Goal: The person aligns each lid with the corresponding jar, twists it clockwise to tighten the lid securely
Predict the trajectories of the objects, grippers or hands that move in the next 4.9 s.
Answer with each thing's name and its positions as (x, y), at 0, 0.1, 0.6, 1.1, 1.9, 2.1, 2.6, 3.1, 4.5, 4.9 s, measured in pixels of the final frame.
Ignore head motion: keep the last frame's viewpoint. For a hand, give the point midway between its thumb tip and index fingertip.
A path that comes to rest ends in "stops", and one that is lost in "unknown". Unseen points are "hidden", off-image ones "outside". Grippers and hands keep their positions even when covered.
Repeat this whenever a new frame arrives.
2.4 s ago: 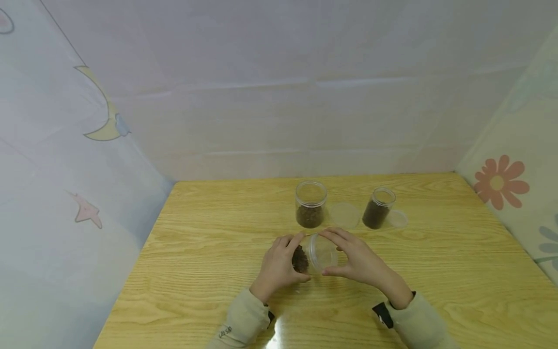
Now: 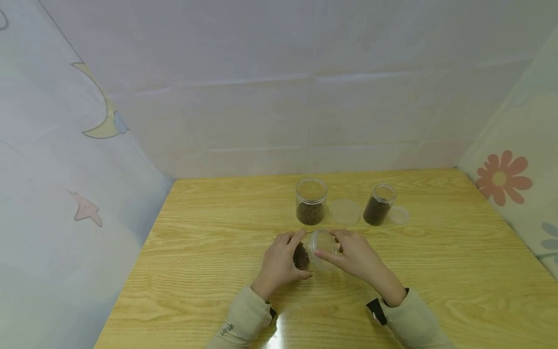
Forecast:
right hand: (327, 244) (328, 244) (330, 246) (331, 248) (327, 250) (326, 250) (325, 250) (324, 247) (326, 255) (325, 255)

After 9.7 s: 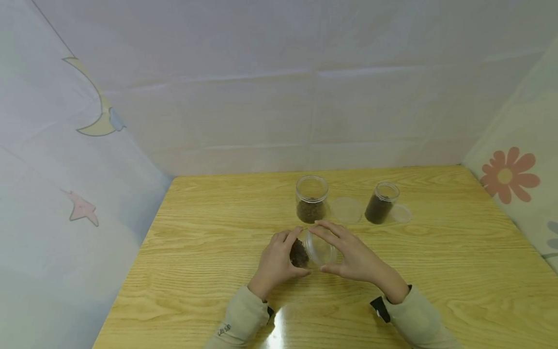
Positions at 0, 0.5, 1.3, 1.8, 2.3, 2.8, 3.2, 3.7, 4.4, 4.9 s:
clear plastic jar with dark contents: (303, 251) (302, 251) (300, 250) (300, 252) (298, 253) (294, 252) (290, 248) (284, 242) (273, 233) (265, 228)
round translucent plastic lid: (321, 247) (320, 247) (318, 243) (317, 246) (313, 247) (302, 244) (295, 239) (287, 232) (274, 223) (266, 216)
left hand: (312, 251) (312, 252) (309, 252) (310, 255) (306, 254) (300, 251) (296, 248) (290, 240) (279, 232) (272, 227)
right hand: (320, 251) (321, 251) (327, 242) (336, 240) (344, 241) stops

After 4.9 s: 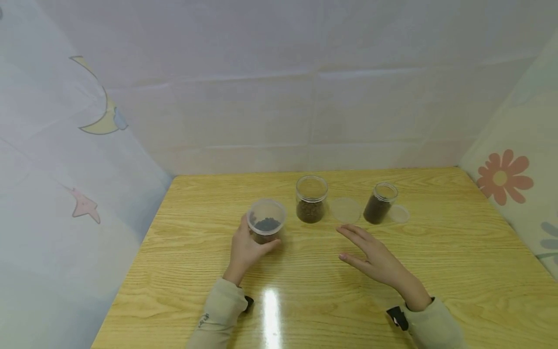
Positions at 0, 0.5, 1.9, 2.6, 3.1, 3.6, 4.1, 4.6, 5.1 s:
clear plastic jar with dark contents: (266, 227) (259, 221) (251, 208) stops
round translucent plastic lid: (267, 215) (258, 209) (249, 197) stops
left hand: (272, 226) (266, 220) (257, 205) (257, 204) (256, 204) (256, 205) (250, 212) (247, 220) (256, 234)

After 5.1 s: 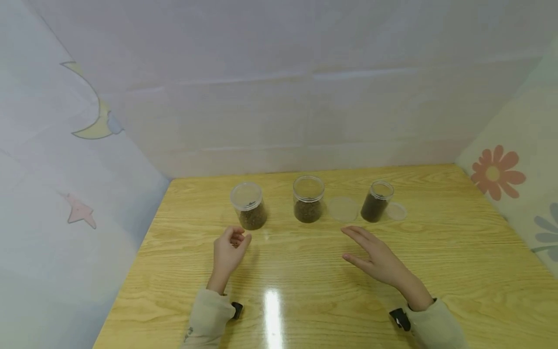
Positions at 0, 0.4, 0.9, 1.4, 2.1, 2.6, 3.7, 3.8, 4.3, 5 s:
left hand: (253, 235) (259, 237) (269, 236) (279, 227) (290, 218) (296, 212) (304, 198) (305, 197) (306, 196) (311, 194)

